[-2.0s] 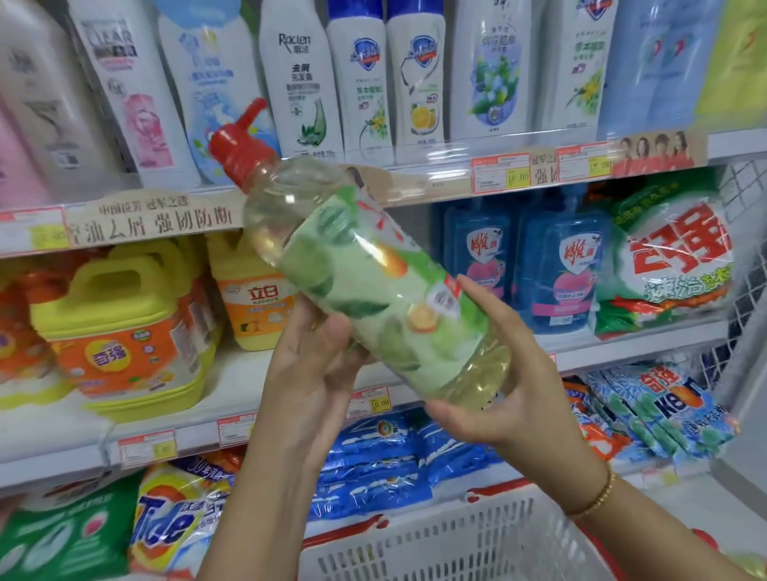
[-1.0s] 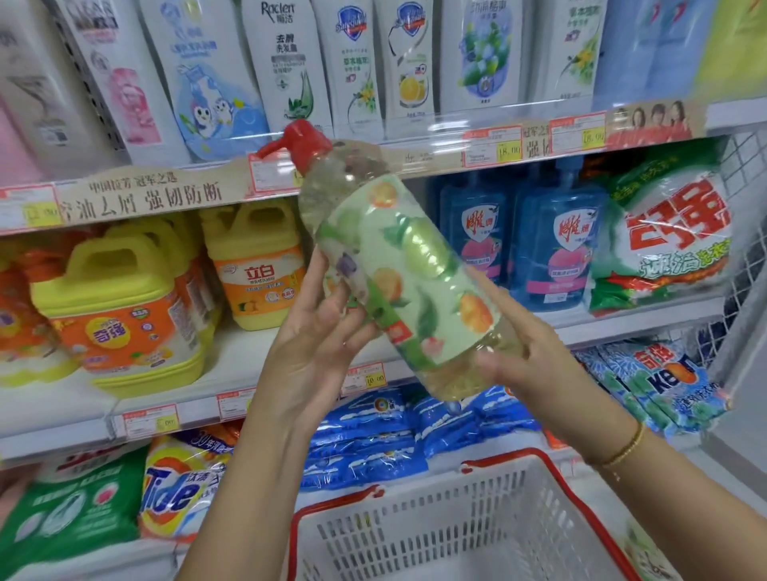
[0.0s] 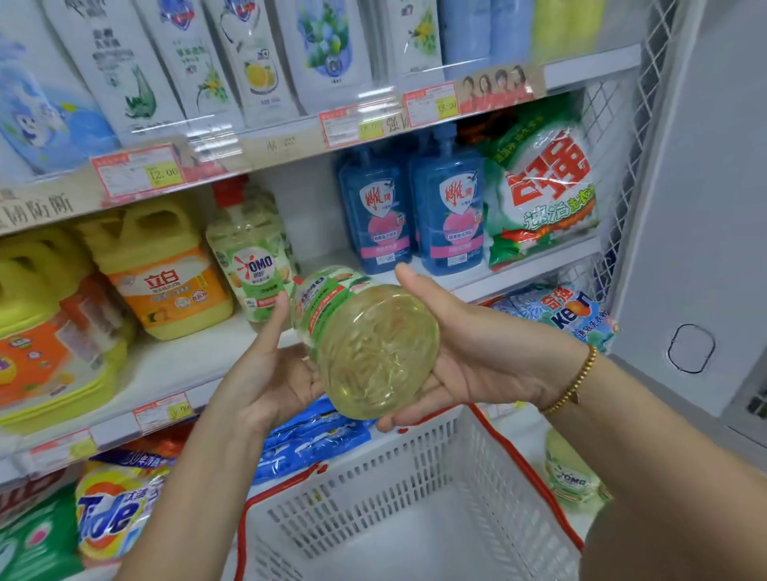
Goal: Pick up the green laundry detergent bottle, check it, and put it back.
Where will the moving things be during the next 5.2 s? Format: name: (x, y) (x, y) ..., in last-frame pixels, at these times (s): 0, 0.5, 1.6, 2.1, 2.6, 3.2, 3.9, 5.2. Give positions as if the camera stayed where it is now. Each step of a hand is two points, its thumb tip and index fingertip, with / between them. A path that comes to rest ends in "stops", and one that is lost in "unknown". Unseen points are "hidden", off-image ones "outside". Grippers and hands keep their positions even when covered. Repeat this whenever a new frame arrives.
green OMO detergent bottle with red pump: (366, 339) (348, 257) (327, 242) (318, 227) (313, 221) (303, 208) stops
green OMO detergent bottle with red pump: (252, 258) (252, 258) (252, 258) (252, 258) (252, 258) (252, 258) (259, 267) (266, 284)
left hand: (295, 291)/(344, 318) (384, 278)/(325, 239) (356, 267)/(312, 245) (341, 252)/(321, 257) (325, 253)/(312, 258) (309, 231)/(301, 225) (288, 284)/(258, 270) (320, 338)/(273, 307)
right hand: (398, 273)/(338, 347) (409, 314)/(389, 272) (356, 273)/(356, 262) (387, 276)/(388, 274) (385, 270)/(388, 271) (386, 270)/(389, 277) (326, 287)/(324, 282) (315, 350)/(320, 267)

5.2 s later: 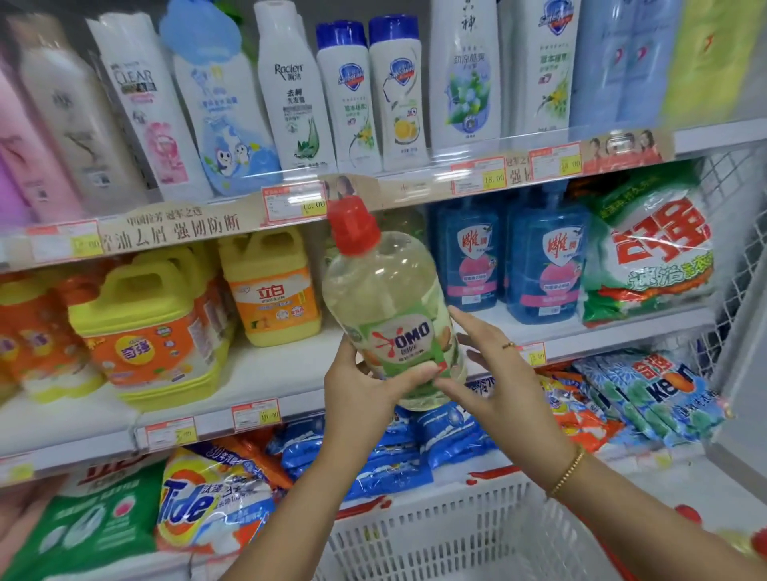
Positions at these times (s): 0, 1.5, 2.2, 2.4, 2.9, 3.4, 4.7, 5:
green OMO detergent bottle with red pump: (393, 314) (380, 305) (419, 361) (440, 356) (426, 271) (428, 280) (413, 255) (413, 255)
green OMO detergent bottle with red pump: (362, 255) (362, 255) (362, 255) (362, 255) (362, 255) (362, 255) (362, 255) (356, 275)
left hand: (437, 373)/(395, 335) (333, 309)/(328, 264) (361, 322)/(388, 330) (380, 311)/(424, 330) (452, 294)/(404, 244) (439, 284)/(414, 260) (392, 281)/(375, 276) (379, 277)/(336, 267)
right hand: (430, 384)/(446, 305) (422, 391)/(425, 312) (505, 310)/(413, 389) (521, 314)/(439, 381) (466, 312)/(455, 304) (441, 289)/(446, 263) (461, 320)/(462, 324) (451, 326)/(456, 323)

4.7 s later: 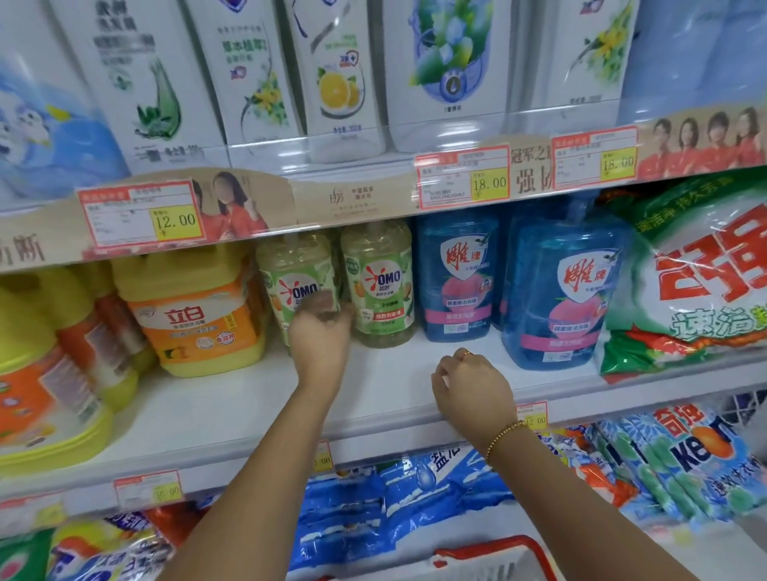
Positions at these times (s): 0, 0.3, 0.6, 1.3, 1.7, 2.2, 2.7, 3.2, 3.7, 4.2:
green OMO detergent bottle with red pump: (297, 285) (297, 296) (297, 311) (266, 438) (335, 538) (213, 558) outside outside outside outside
left hand: (350, 305)/(329, 295) (334, 298)/(281, 279) (330, 326)/(290, 298) (320, 405)/(312, 372) (385, 537)/(328, 428) (337, 497)/(294, 424) (171, 562)/(240, 375) (153, 530)/(225, 398) (140, 506)/(230, 371) (196, 452)/(235, 403)
right hand: (438, 363)/(440, 363) (424, 371)/(434, 361) (432, 383)/(435, 383) (396, 456)/(413, 390) (395, 503)/(399, 415) (353, 549)/(381, 412) outside/(341, 432) (401, 483)/(370, 409) outside/(351, 456) outside/(321, 504)

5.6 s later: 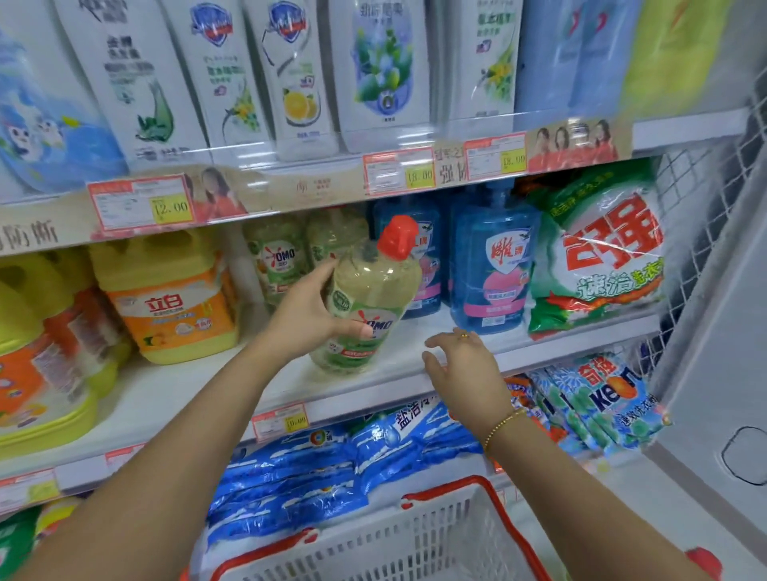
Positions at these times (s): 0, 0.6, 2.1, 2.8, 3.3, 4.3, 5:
green OMO detergent bottle with red pump: (366, 305) (342, 287) (353, 286) (338, 280) stops
green OMO detergent bottle with red pump: (279, 258) (279, 258) (274, 277) (246, 375) (279, 465) (78, 437) (108, 459)
left hand: (377, 335)/(360, 267) (348, 296)/(331, 272) (308, 291)/(274, 279) (286, 388)/(292, 381) (335, 478)/(290, 386) (206, 441)/(205, 368) (117, 450)/(183, 354)
right hand: (427, 350)/(427, 338) (354, 341)/(365, 294) (350, 341)/(370, 308) (344, 334)/(354, 322) (333, 480)/(330, 375) (301, 463)/(301, 353) (338, 377)/(250, 409)

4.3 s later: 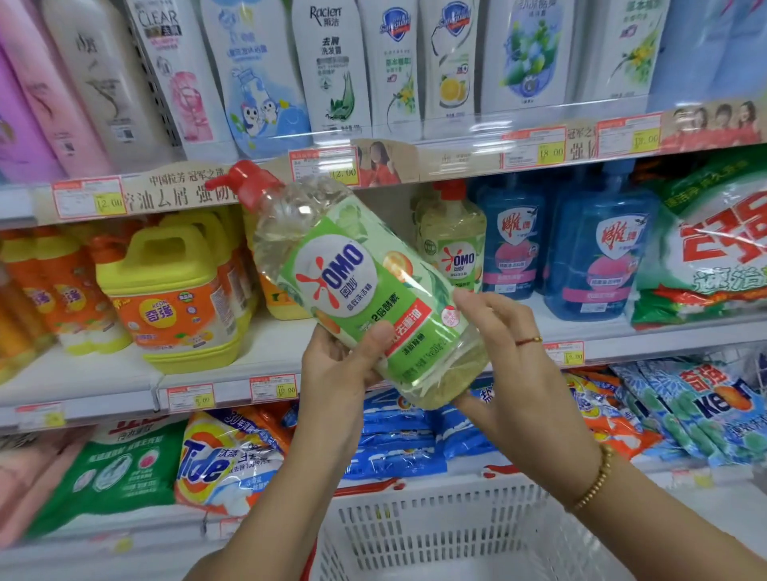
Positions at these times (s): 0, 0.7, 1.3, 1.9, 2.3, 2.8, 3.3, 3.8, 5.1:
green OMO detergent bottle with red pump: (366, 291) (377, 308) (380, 312) (401, 356) (430, 358) (415, 321) (394, 273) (389, 259) (380, 241)
left hand: (406, 329)/(373, 294) (346, 327)/(356, 284) (362, 329)/(358, 286) (371, 349)/(358, 310) (383, 341)/(392, 334) (391, 304)/(397, 310) (405, 271)/(397, 275) (406, 270)/(382, 252) (647, 436)/(653, 437)
right hand: (438, 384)/(461, 284) (489, 307)/(410, 328) (430, 401)/(451, 296) (462, 377)/(416, 371) (485, 329)/(416, 360) (469, 296)/(413, 328) (474, 310)/(475, 320) (456, 312)/(480, 301) (728, 430)/(744, 426)

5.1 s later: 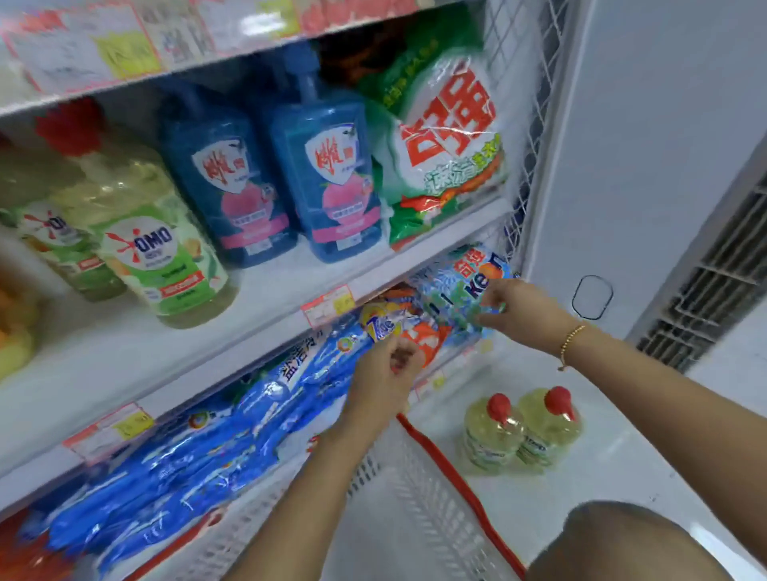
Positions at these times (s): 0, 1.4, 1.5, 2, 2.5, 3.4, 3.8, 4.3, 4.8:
green OMO detergent bottle with red pump: (494, 434) (287, 309) (201, 296) (5, 309) (57, 272) (65, 268) stops
green OMO detergent bottle with red pump: (548, 429) (548, 429) (548, 429) (548, 429) (548, 429) (548, 429) (548, 429) (547, 423) (519, 390)
left hand: (417, 357)/(419, 358) (323, 378)/(250, 309) (231, 372)/(143, 299) (34, 374)/outside (83, 280)/(25, 256) (62, 285)/(80, 299) (473, 390)/(476, 381) (530, 435)/(526, 390) (523, 424)/(490, 362)
right hand: (475, 320)/(486, 310) (263, 292)/(210, 245) (172, 275)/(101, 226) (19, 267)/(12, 237) (201, 293)/(207, 274) (270, 307)/(291, 309) (542, 374)/(541, 342) (544, 405)/(552, 394) (504, 364)/(520, 354)

